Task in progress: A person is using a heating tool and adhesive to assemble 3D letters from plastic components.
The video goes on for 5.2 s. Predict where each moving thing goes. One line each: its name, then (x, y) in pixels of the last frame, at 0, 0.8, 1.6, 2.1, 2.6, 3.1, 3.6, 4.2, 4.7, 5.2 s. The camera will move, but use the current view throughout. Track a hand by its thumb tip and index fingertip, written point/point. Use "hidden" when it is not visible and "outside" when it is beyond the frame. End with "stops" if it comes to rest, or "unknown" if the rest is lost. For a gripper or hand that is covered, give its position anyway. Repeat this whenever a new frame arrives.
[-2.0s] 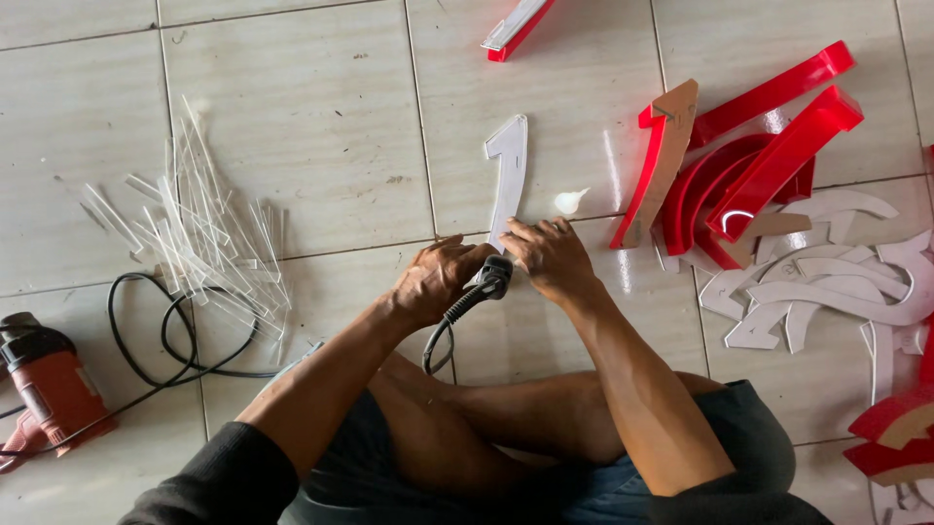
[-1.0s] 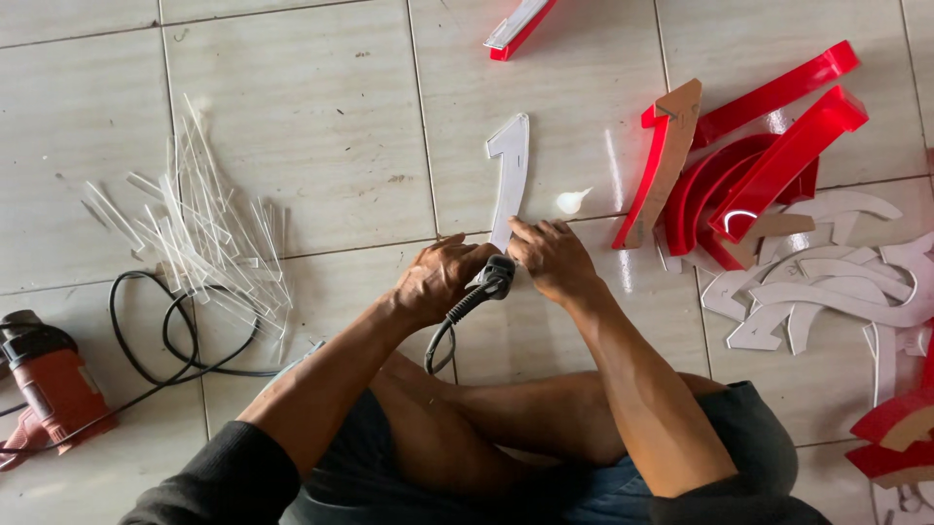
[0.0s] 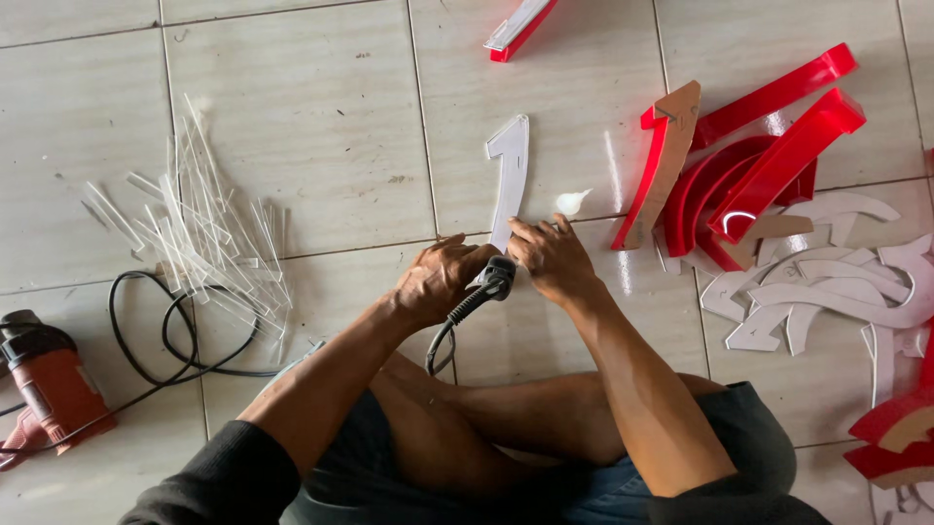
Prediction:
black hair straightener (heating tool): (495, 276) (498, 275) (496, 276) (497, 275) (495, 275) (495, 276) (463, 259) (309, 215) (291, 204) (291, 204)
white flat letter piece shaped like a 1: (512, 178) (512, 179) (515, 178) (517, 179) (517, 179) (516, 180) (518, 190) (515, 198) (477, 206) (465, 220)
left hand: (499, 289)/(490, 270) (491, 286)/(494, 268) (494, 289)/(494, 268) (494, 289)/(493, 269) (486, 290)/(495, 269) (485, 290)/(493, 267) (502, 291)/(501, 242) (283, 212)/(292, 183) (398, 253)/(401, 241) (425, 230)/(415, 225)
right hand: (524, 261)/(523, 259) (523, 281)/(525, 279) (520, 303)/(517, 295) (524, 290)/(521, 277) (522, 267)/(522, 265) (521, 272)/(517, 266) (524, 276)/(522, 271) (490, 273)/(484, 243) (414, 245)/(433, 210) (465, 231)/(458, 202)

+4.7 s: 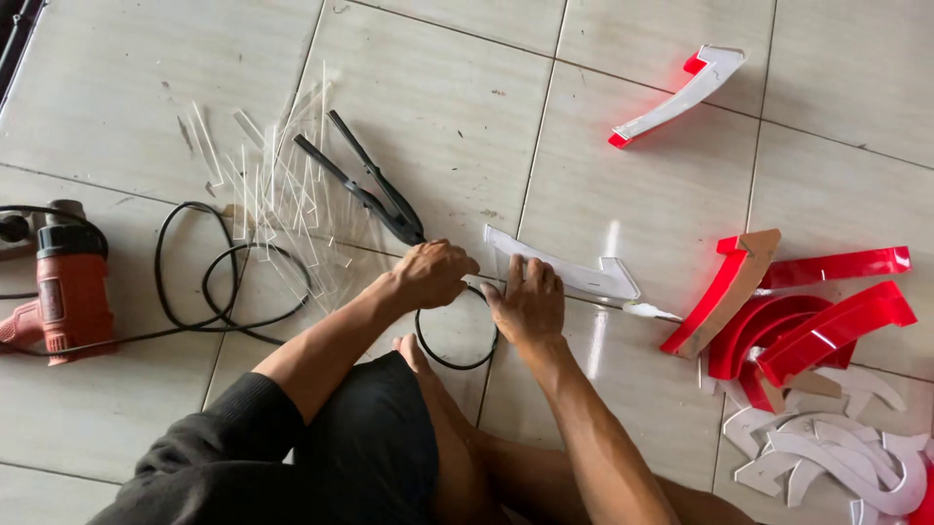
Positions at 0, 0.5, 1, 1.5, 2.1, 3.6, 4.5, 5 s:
white flat letter piece shaped like a 1: (562, 271) (538, 277) (543, 344) (547, 357) (547, 364) (552, 364) (558, 365) (561, 366)
small white glue bottle: (647, 311) (647, 311) (647, 311) (647, 311) (647, 311) (642, 362) (602, 356) (594, 346)
left hand: (468, 285)/(473, 275) (499, 273)/(487, 263) (522, 299)/(517, 298) (538, 302)/(539, 300) (552, 311)/(550, 307) (559, 314)/(555, 312) (569, 317)/(558, 308) (573, 318)/(559, 308)
right hand: (489, 285)/(519, 259) (532, 287)/(538, 258) (541, 344)/(562, 302) (541, 350)/(564, 323) (542, 354)/(564, 319) (629, 377)/(641, 361) (587, 362)/(592, 344) (579, 353)/(582, 338)

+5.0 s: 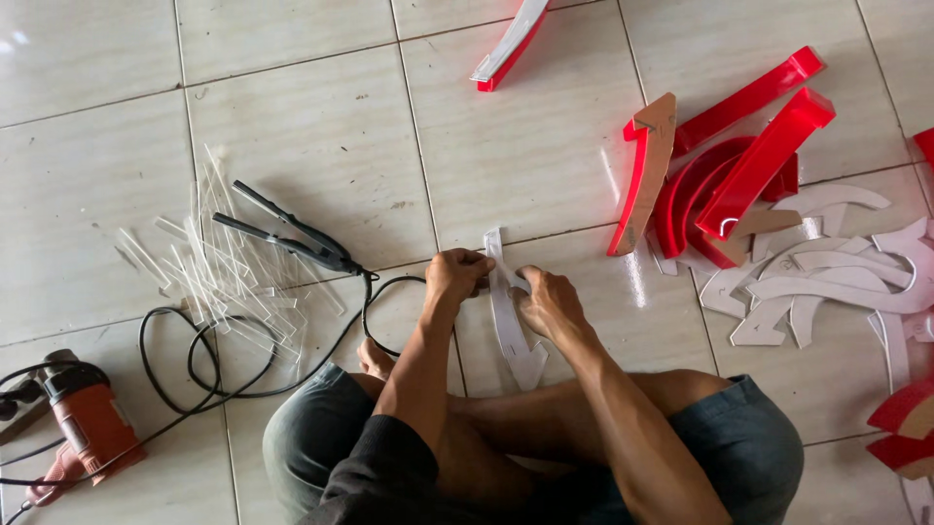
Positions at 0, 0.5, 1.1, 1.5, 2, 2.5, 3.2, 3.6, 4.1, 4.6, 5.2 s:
white flat letter piece shaped like a 1: (505, 311) (504, 313) (499, 315) (489, 317) (489, 317) (492, 313) (491, 307) (491, 311) (469, 288) (423, 249) (449, 237)
small white glue bottle: (515, 280) (522, 296) (545, 273) (553, 235) stops
left hand: (494, 264)/(484, 260) (493, 264)/(482, 262) (489, 263)/(477, 261) (487, 265)/(471, 263) (485, 267)/(473, 263) (486, 266)/(475, 262) (488, 255)/(476, 257) (489, 255)/(478, 258) (436, 194)/(422, 196) (314, 191)/(300, 181) (364, 195)/(354, 182)
right hand: (511, 292)/(515, 277) (522, 308)/(522, 298) (542, 297)/(545, 277) (545, 244)/(551, 227) (550, 277)/(559, 258) (486, 280)/(504, 260) (488, 278)/(505, 259) (489, 277)/(507, 259) (487, 317)/(498, 283) (459, 250)/(452, 240) (460, 281)/(447, 259)

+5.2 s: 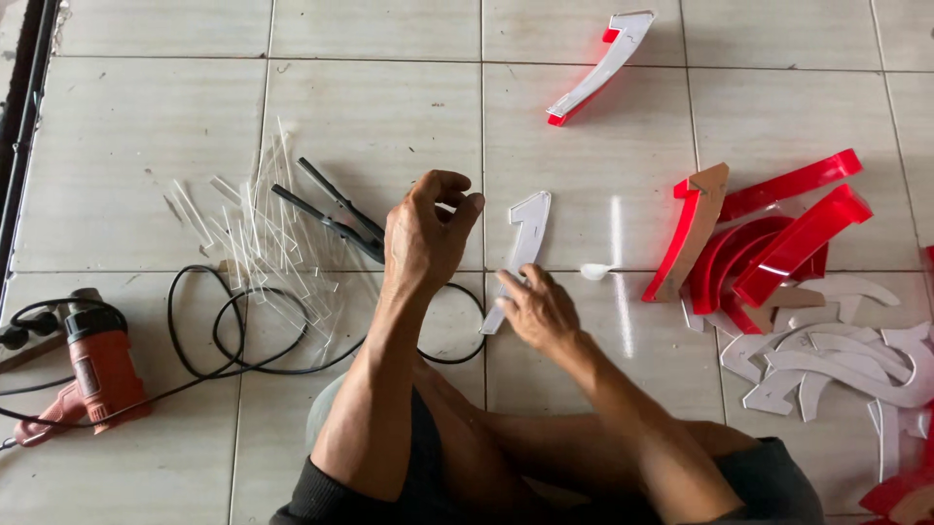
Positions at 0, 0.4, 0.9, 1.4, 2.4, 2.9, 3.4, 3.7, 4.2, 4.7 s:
white flat letter piece shaped like a 1: (524, 254) (540, 256) (537, 268) (537, 268) hidden hidden hidden hidden hidden hidden
red 1-shaped letter shell with brown paper face: (690, 233) (690, 233) (690, 226) (640, 197) (540, 247) stops
left hand: (478, 199)/(465, 185) (492, 216)/(481, 197) (496, 221)/(486, 202) (479, 228)/(484, 218) (535, 281)/(538, 296) (541, 279)/(537, 292) (536, 282)/(537, 292) (535, 283)/(536, 294) (542, 278)/(539, 285) (543, 274)/(536, 277)
right hand: (507, 296)/(498, 274) (508, 315)/(519, 295) (649, 271)/(689, 246) (620, 287)/(649, 244) (531, 311)/(545, 282) (526, 320)/(547, 283) (528, 319)/(543, 286) (525, 322)/(544, 286) (527, 322)/(533, 293) (523, 324)/(537, 293)

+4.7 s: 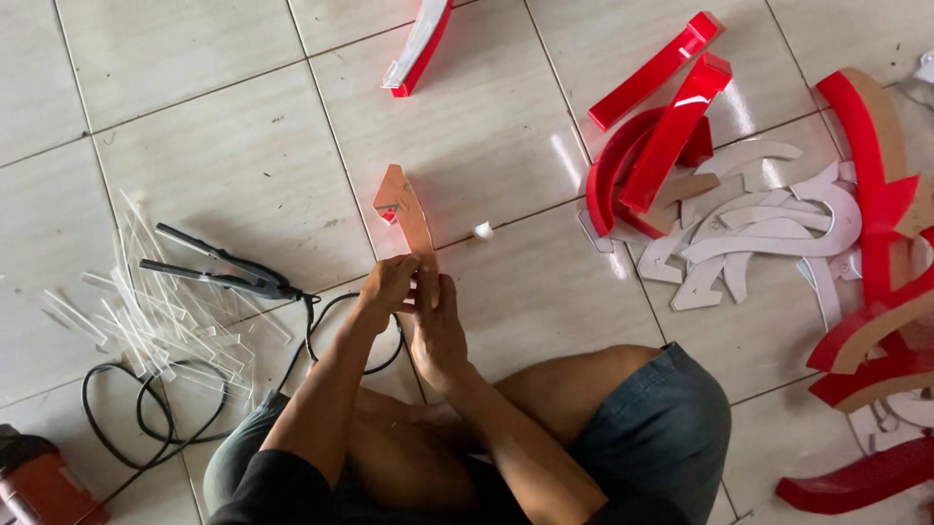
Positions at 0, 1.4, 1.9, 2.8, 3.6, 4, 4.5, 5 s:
white flat letter piece shaped like a 1: hidden hidden hidden hidden hidden hidden (368, 273) (391, 262)
red 1-shaped letter shell with brown paper face: (414, 230) (406, 234) (400, 235) (400, 234) (400, 234) (389, 239) (472, 144) (536, 147)
left hand: (423, 258)/(426, 261) (420, 261)/(424, 262) (419, 262)/(424, 265) (420, 257)/(422, 261) (422, 257)/(424, 265) (409, 252)/(417, 265) (389, 239)/(410, 276) (419, 268)/(410, 261)
right hand: (429, 312)/(423, 279) (426, 312)/(420, 273) (423, 313)/(418, 274) (420, 311)/(418, 272) (416, 312)/(419, 269) (422, 305)/(421, 268) (489, 242)/(541, 199) (544, 214)/(577, 177)

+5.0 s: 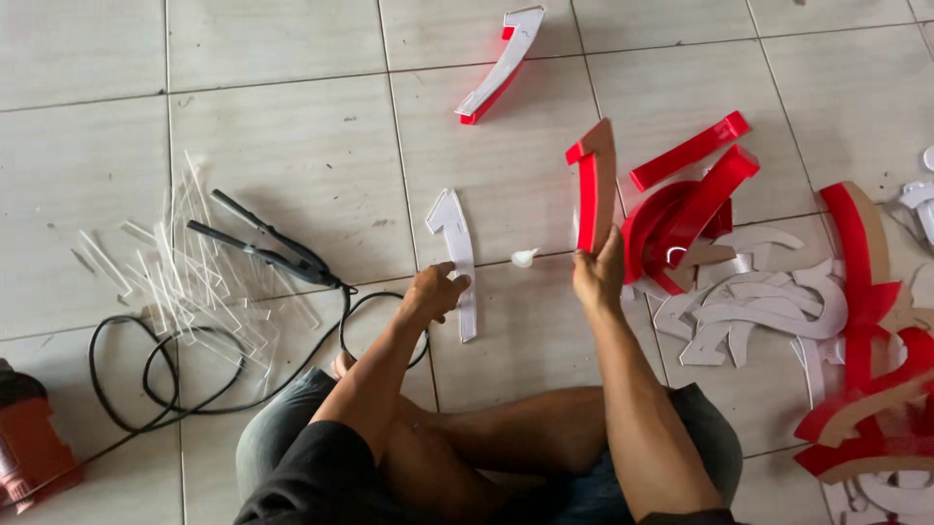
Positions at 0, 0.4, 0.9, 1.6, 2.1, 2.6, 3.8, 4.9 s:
white flat letter piece shaped like a 1: (461, 261) (458, 259) (449, 245) (573, 154) (585, 191) (551, 73) (558, 66) (558, 66)
red 1-shaped letter shell with brown paper face: (595, 190) (581, 216) (560, 214) (560, 214) (572, 209) (537, 103) (539, 73) (539, 73)
left hand: (465, 276)/(451, 270) (453, 282)/(452, 270) (405, 199)/(405, 177) (405, 187)/(400, 162) (414, 192)/(408, 167) (446, 203)/(437, 173) (473, 286)/(472, 256) unknown
right hand: (582, 251)/(617, 225) (588, 260)/(616, 231) (463, 311)/(485, 268) (572, 236)/(602, 194) (574, 256)/(607, 226) (536, 143)/(573, 107) (683, 364)/(713, 335) (701, 354)/(716, 336)

